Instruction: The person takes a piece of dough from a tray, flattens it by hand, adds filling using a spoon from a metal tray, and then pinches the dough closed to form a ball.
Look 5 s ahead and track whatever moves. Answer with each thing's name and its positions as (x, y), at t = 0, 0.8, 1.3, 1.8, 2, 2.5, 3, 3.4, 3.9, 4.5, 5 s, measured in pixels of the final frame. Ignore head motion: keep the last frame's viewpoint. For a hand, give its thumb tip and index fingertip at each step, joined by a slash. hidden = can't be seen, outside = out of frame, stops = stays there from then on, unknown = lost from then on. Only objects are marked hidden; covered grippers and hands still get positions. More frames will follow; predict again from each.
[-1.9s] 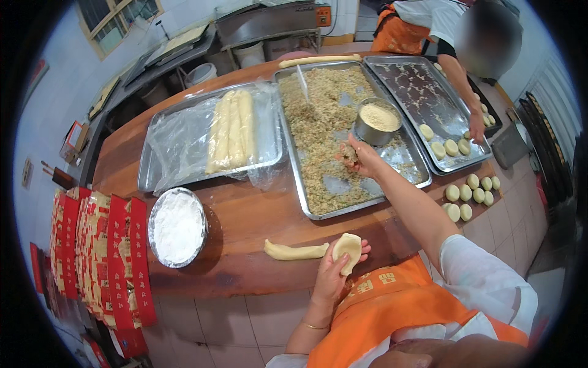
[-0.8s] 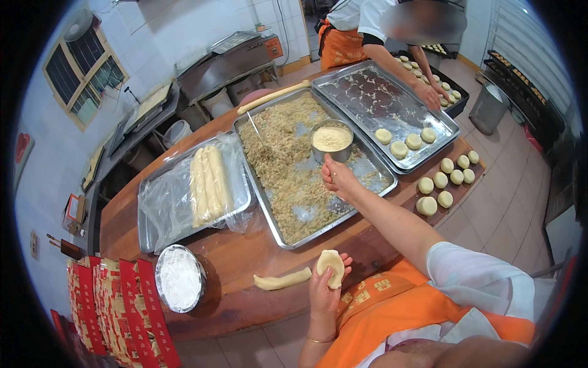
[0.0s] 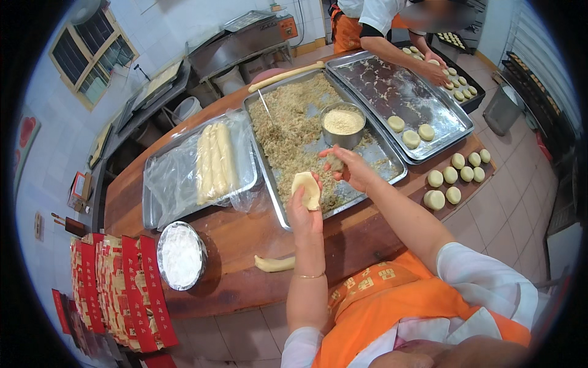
dough wrapper shaped into a filled bun: (306, 190) (316, 184) (315, 182) (308, 191) (319, 189) (319, 196) (322, 197) (327, 191) (324, 193) (329, 207) (328, 214)
lump of filling: (335, 164) (321, 179) (321, 182) (321, 185) (320, 186) (322, 193) (324, 200) (328, 193) hidden hidden hidden
left hand: (302, 186)/(304, 175) (303, 177)/(312, 170) (313, 182)/(315, 174) (289, 178)/(307, 165) (296, 176)/(306, 172) (299, 186)/(309, 183) (299, 186)/(312, 184) (298, 187)/(315, 173) (308, 187)/(316, 181) (312, 189)/(321, 188) (312, 199)/(325, 196)
right hand: (337, 144)/(324, 155) (320, 180)/(314, 165) (325, 190)/(321, 180) (313, 189)/(310, 181) (318, 169)/(314, 149) (318, 193)/(307, 180) (324, 184)/(316, 173) (324, 181)/(310, 171) (322, 202)/(306, 180) (329, 208)/(308, 189) (329, 220)/(307, 194)

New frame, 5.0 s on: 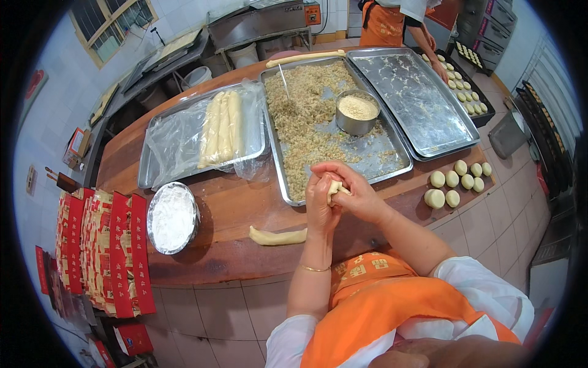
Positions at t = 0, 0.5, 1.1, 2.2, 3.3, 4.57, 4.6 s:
dough wrapper shaped into a filled bun: (335, 190) (336, 189) (350, 191) (369, 211) (384, 246) (389, 225) (393, 225)
left hand: (321, 172)/(334, 172) (314, 179)/(333, 165) (329, 182)/(346, 168) (350, 214)/(363, 183) (369, 240)/(368, 207) (381, 224)/(363, 193) (390, 226)/(368, 193)
right hand: (336, 196)/(317, 167) (336, 204)/(320, 170) (336, 199)/(321, 178) (377, 202)/(341, 205) (408, 256)/(366, 245) (415, 228)/(376, 232) (418, 222)/(378, 227)

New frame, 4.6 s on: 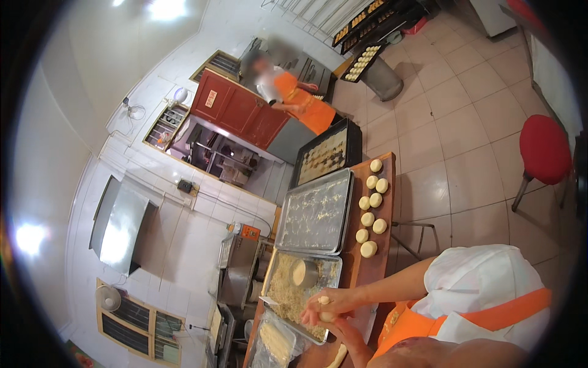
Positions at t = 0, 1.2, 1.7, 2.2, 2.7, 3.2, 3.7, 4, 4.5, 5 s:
dough wrapper shaped into a filled bun: (327, 315) (329, 317) (330, 322) (330, 318) (326, 323) (329, 329) (332, 331) (335, 327) (355, 325) (354, 329)
left hand: (324, 318)/(314, 313) (325, 322)/(333, 312) (324, 326)/(331, 313) (333, 320)/(337, 311) (321, 328)/(321, 319) (323, 334)/(330, 322) (324, 332)/(334, 321) (340, 326)/(337, 318) (360, 325)/(346, 322) (345, 330)/(336, 328)
right hand: (310, 313)/(313, 327) (314, 312)/(320, 326) (316, 319)/(320, 329) (312, 317)/(319, 323) (328, 315)/(326, 312) (331, 324)/(327, 322) (337, 326)/(332, 325) (339, 324)/(334, 326) (362, 310)/(353, 311) (363, 328)/(349, 324)

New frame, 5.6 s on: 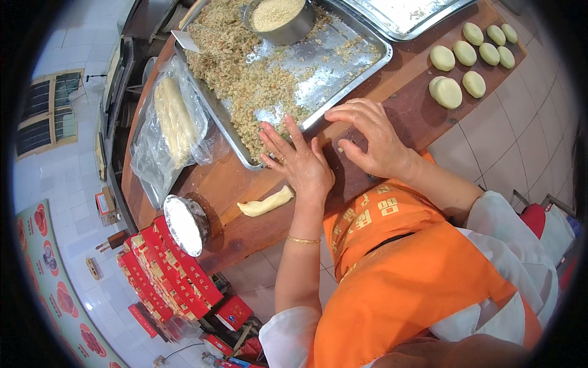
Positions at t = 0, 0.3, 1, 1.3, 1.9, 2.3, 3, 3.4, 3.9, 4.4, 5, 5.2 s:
dough wrapper shaped into a filled bun: hidden hidden (330, 177) (331, 178) (315, 171) (329, 171) (405, 88) (415, 74) stops
strip of dough: (266, 203) (266, 203) (266, 203) (266, 203) (266, 203) (266, 203) (266, 203) (266, 203) (266, 203) (270, 199) (280, 200) (282, 198)
round dough bun: (446, 92) (446, 92) (446, 92) (446, 92) (446, 92) (446, 92) (446, 92) (443, 90) (435, 97) (419, 115) stops
left hand: (312, 140)/(285, 115) (315, 138)/(289, 112) (318, 143)/(289, 122) (329, 154)/(303, 129) (330, 167)/(311, 152) (320, 160)/(320, 141) (340, 153)/(345, 132) (333, 174)/(342, 161) (320, 185)/(327, 175) (275, 210)/(263, 196) (296, 198)/(287, 188) (292, 196)/(287, 191)
right hand: (345, 141)/(333, 118) (350, 137)/(338, 115) (376, 151)/(364, 138) (375, 150)/(364, 139) (358, 157)/(349, 150) (348, 179)/(325, 152) (402, 99)/(399, 75) (441, 99)/(439, 69) (437, 114)/(427, 86) (362, 158)/(353, 156) (295, 202)/(296, 194) (300, 195)/(303, 187)

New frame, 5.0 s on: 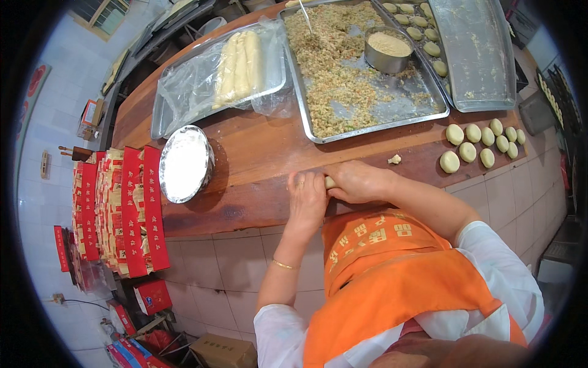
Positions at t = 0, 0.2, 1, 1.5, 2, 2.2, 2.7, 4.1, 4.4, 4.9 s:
strip of dough: (317, 182) (318, 181) (320, 164) (309, 170) stops
torn piece of dough: hidden hidden (410, 155) (388, 182) (379, 184) (386, 184) (386, 190) (375, 181) stops
left hand: (323, 191)/(322, 177) (322, 187)/(321, 180) (320, 173)/(320, 153) (360, 175)/(360, 165) (363, 193)/(371, 186) (381, 161)/(385, 145) (400, 165)/(400, 140) (368, 171)/(362, 163) (355, 152)/(347, 148) (337, 119)/(317, 102)
right hand: (331, 189)/(332, 184) (334, 187)/(337, 183) (411, 159)/(400, 150) (391, 183)/(387, 176) (386, 174)/(383, 168) (404, 157)/(402, 151) (422, 137)/(418, 131) (304, 71)/(301, 55) (309, 78)/(311, 74) (320, 49)/(321, 34)

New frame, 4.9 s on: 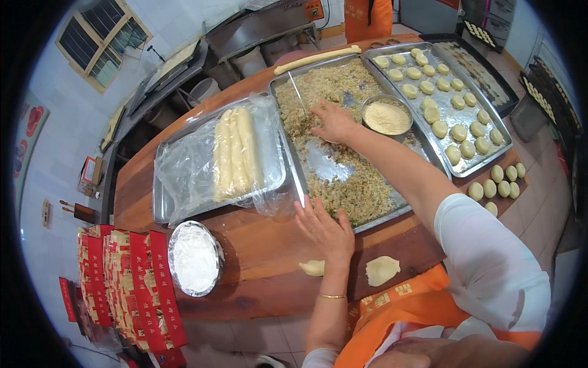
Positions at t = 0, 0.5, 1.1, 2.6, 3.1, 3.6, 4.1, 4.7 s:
lump of filling: hidden hidden hidden (352, 169) (357, 169) (367, 163) (367, 161) (381, 163)
left hand: (339, 211)/(318, 198) (339, 209)/(316, 192) (331, 209)/(309, 194) (372, 264)/(371, 251) (377, 265)/(374, 258) (378, 264)/(373, 260) (378, 264)/(371, 261) (367, 262)/(360, 260)
right hand: (313, 128)/(312, 111) (315, 133)/(310, 118) (315, 174)/(307, 162) (346, 166)/(353, 173) (351, 159)/(359, 173) (360, 148)/(363, 168) (379, 135)/(359, 151) (385, 135)/(382, 159)

